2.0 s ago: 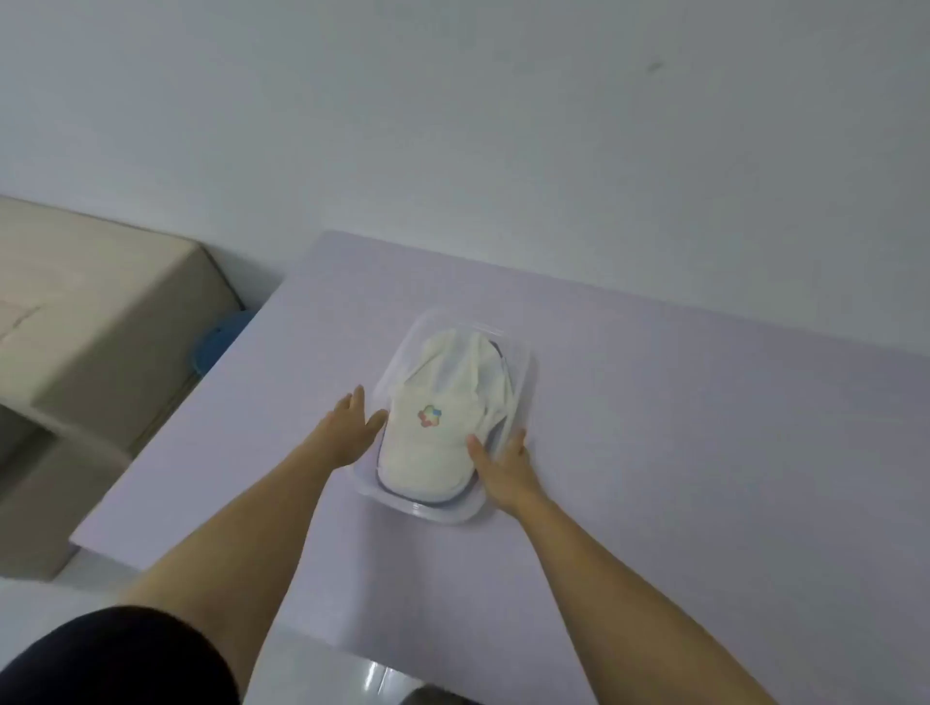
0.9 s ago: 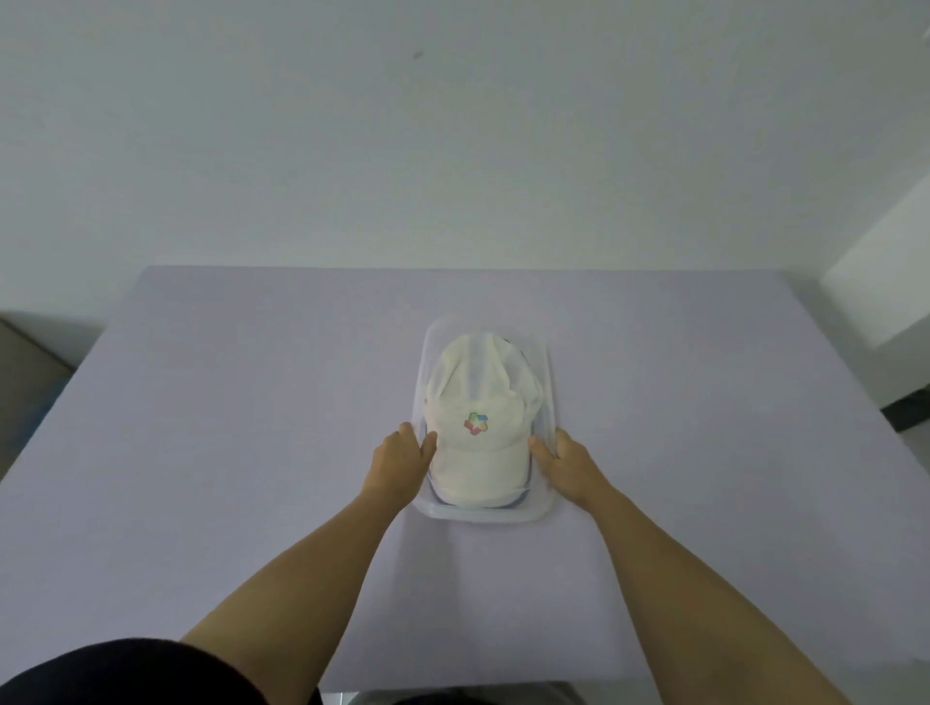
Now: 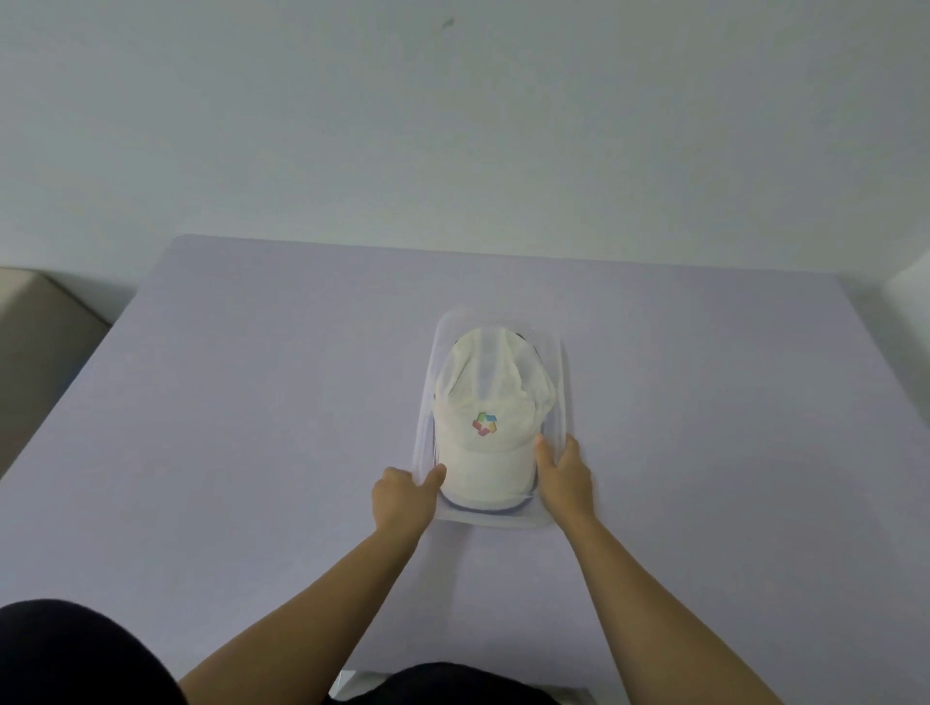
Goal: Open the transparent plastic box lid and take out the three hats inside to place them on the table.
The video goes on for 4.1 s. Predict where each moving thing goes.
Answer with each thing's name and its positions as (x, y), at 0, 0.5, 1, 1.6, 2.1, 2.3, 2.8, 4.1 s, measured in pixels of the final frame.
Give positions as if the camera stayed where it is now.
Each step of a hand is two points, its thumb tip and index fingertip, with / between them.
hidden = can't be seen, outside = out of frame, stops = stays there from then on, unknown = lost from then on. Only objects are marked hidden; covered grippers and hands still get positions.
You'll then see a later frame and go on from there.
transparent plastic lid: (493, 417) (493, 417) (493, 410) (401, 351) (357, 419) stops
white cap with colorful logo: (490, 417) (490, 417) (490, 417) (490, 417) (490, 417) (490, 417) (490, 417) (487, 385)
left hand: (440, 463)/(416, 490) (438, 464)/(412, 484) (443, 461)/(416, 483) (327, 403)/(320, 376) (297, 470)/(295, 446) (312, 483)/(306, 468) (383, 402)/(355, 377) (430, 395)/(420, 378)
right hand: (540, 436)/(557, 435) (541, 438)/(562, 437) (543, 434)/(558, 432) (548, 477)/(564, 428) (548, 473)/(562, 421) (544, 471)/(561, 421) (499, 485)/(484, 416) (526, 441)/(497, 396)

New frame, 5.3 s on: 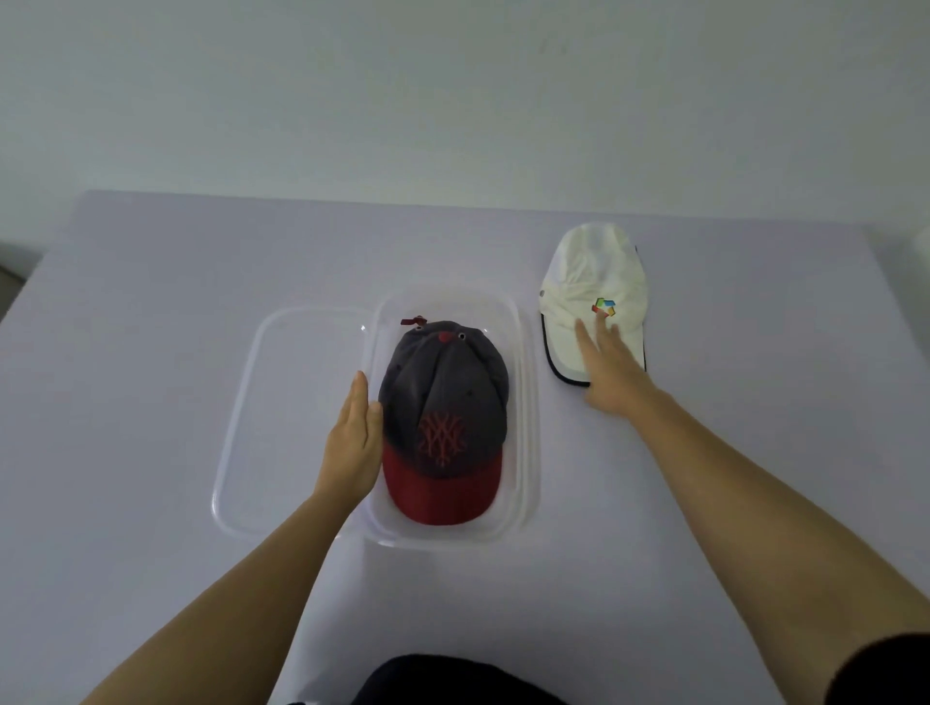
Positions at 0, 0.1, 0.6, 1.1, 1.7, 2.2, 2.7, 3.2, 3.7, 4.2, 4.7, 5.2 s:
gray cap with maroon brim: (443, 422) (443, 422) (438, 411) (442, 375) (570, 393) (618, 503) (613, 471) (614, 461) stops
red cap with black patch: hidden hidden hidden (397, 529) (397, 529) (397, 529) (397, 529) (448, 426) (388, 384) (550, 416) (870, 501) (796, 486)
left hand: (374, 402)/(358, 371) (374, 402)/(359, 371) (373, 400)/(357, 369) (364, 381)/(374, 382) (497, 335)/(529, 341) (587, 459)/(577, 454) (591, 427)/(563, 380) (420, 407)/(382, 382) (426, 358)/(379, 325) (573, 310)/(526, 305) (831, 427)/(781, 416) (788, 441)/(724, 405)
right hand: (587, 379)/(568, 319) (534, 395)/(508, 351) (486, 489)/(445, 415) (503, 453)/(473, 384) (640, 412)/(689, 334) (644, 469)/(665, 470) (635, 413)/(675, 381) (462, 394)/(486, 356) (461, 363)/(465, 347) (630, 355)/(680, 324) (874, 442)/(874, 426) (815, 449)/(811, 440)

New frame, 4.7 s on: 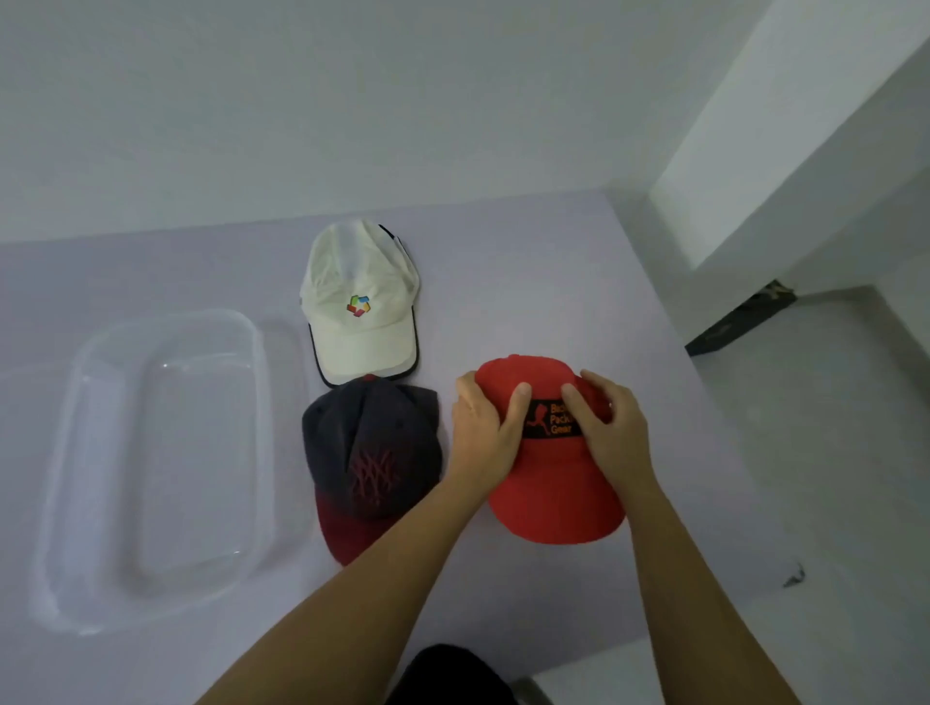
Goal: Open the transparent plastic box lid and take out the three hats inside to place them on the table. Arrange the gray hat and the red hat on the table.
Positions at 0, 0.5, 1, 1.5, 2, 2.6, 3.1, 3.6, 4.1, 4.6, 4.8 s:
gray cap with maroon brim: (371, 465) (371, 465) (371, 465) (380, 463) (384, 472) (390, 483) (393, 477) (395, 475) (399, 472) (406, 463) (405, 464)
left hand: (526, 382)/(496, 381) (530, 400)/(483, 378) (413, 492)/(377, 448) (412, 565)/(353, 496) (404, 562)/(382, 508) (405, 555)/(387, 493) (391, 548)/(361, 489) (386, 545)/(344, 486) (384, 549)/(339, 489) (384, 543)/(362, 501) (385, 544)/(358, 501)
right hand: (568, 386)/(581, 370) (561, 399)/(568, 390) (505, 509)/(486, 441) (428, 562)/(438, 502) (436, 535)/(444, 469) (442, 548)/(441, 480) (417, 550)/(436, 477) (404, 549)/(434, 478) (437, 535)/(447, 471) (450, 531)/(440, 492) (453, 536)/(443, 488)

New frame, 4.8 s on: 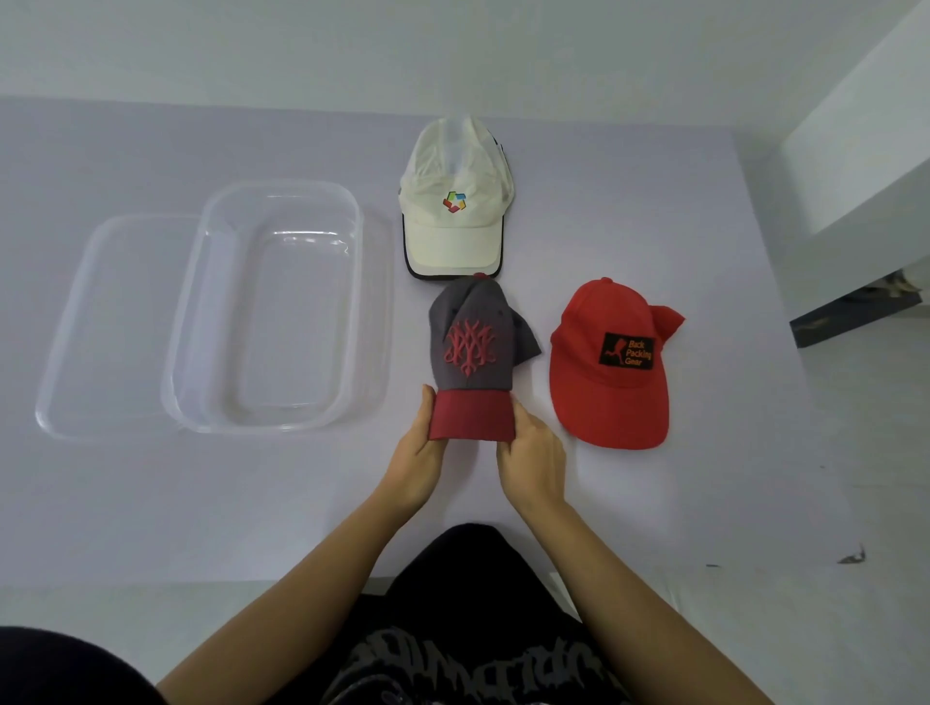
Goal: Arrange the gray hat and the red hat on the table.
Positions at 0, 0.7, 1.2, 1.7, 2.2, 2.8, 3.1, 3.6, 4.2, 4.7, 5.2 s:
gray cap with maroon brim: (474, 356) (471, 377) (488, 416) (476, 421) (475, 427) (475, 427) (468, 419) (466, 415) (464, 411) (460, 405) (453, 399)
left hand: (446, 418)/(425, 378) (419, 332)/(451, 327) (443, 363)/(470, 361) (413, 367)/(433, 374) (425, 352)/(423, 379) (429, 347)/(435, 371) (422, 333)/(427, 357) (431, 328)/(425, 352) (421, 323)/(415, 351) (410, 333)/(410, 350) (404, 320)/(407, 341)
right hand: (508, 429)/(506, 385) (519, 442)/(516, 402) (529, 344)/(489, 359) (512, 355)/(499, 360) (518, 345)/(500, 360) (516, 346)/(492, 356) (514, 338)/(502, 358) (509, 329)/(498, 354) (506, 331)/(500, 357) (491, 336)/(499, 351) (485, 329)/(494, 344)

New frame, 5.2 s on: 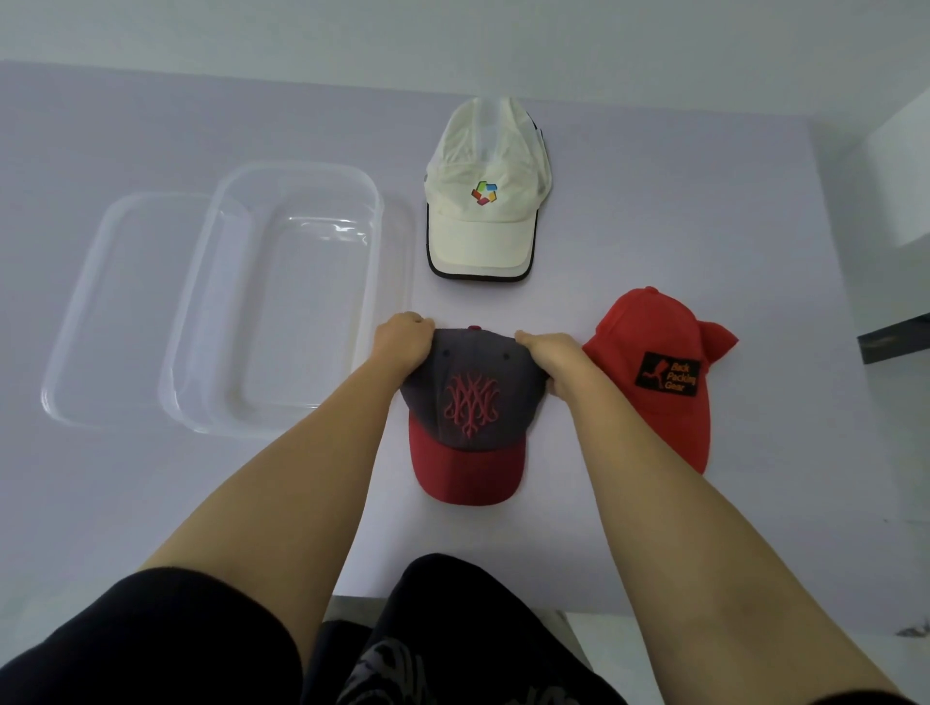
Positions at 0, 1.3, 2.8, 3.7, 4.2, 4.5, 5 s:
red cap with black patch: (657, 378) (657, 378) (725, 348) (736, 345) (692, 351) (711, 388) (679, 408)
left hand: (423, 320)/(426, 343) (588, 405)/(593, 377) (673, 436)/(686, 331) (699, 423)/(681, 321) (620, 421)/(629, 310) (636, 289)/(643, 291) (691, 276)/(702, 277)
right hand: (511, 334)/(520, 350) (677, 446)/(688, 373) (751, 459)/(823, 375) (754, 442)/(803, 369) (744, 446)/(799, 363) (761, 478)/(827, 398) (816, 421)/(853, 355)

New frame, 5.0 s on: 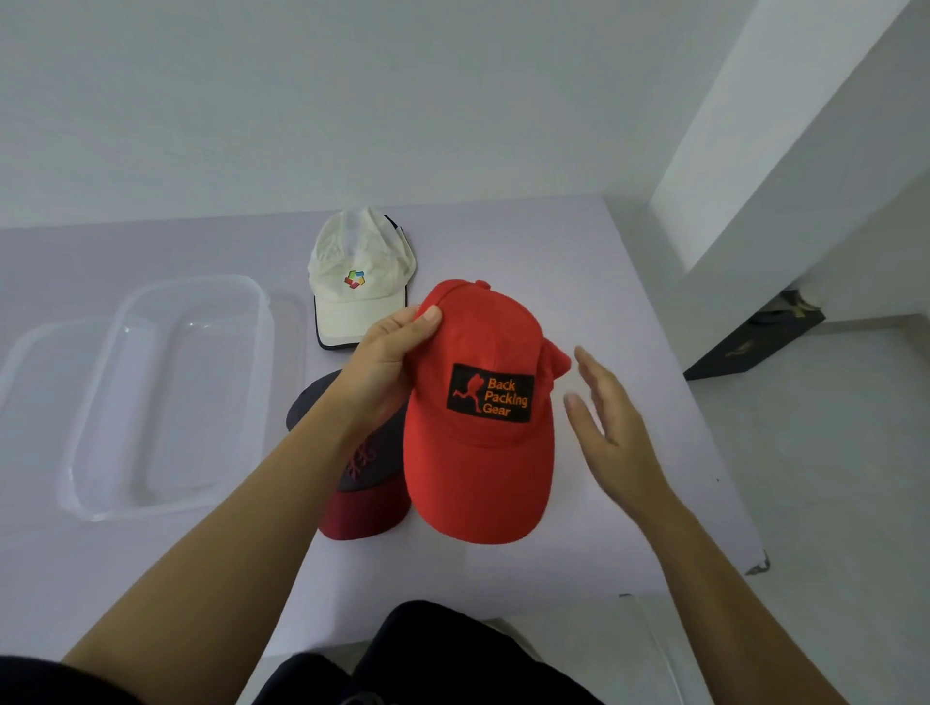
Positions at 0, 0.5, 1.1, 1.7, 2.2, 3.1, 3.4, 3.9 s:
red cap with black patch: (482, 410) (509, 433) (504, 433) (510, 466) (511, 445) (504, 442) stops
left hand: (441, 312)/(467, 313) (485, 353)/(497, 353) (485, 369)/(497, 364) (497, 398)/(506, 402) (474, 366)/(477, 388) (473, 367)/(472, 387) (466, 365)/(465, 382) (464, 368)/(469, 388)
right hand: (561, 397)/(570, 347) (535, 359)/(535, 351) (529, 370)/(538, 387) (532, 381)/(530, 400) (528, 355)/(521, 393) (514, 350)/(535, 380) (551, 367)/(556, 400) (547, 373)/(559, 398)

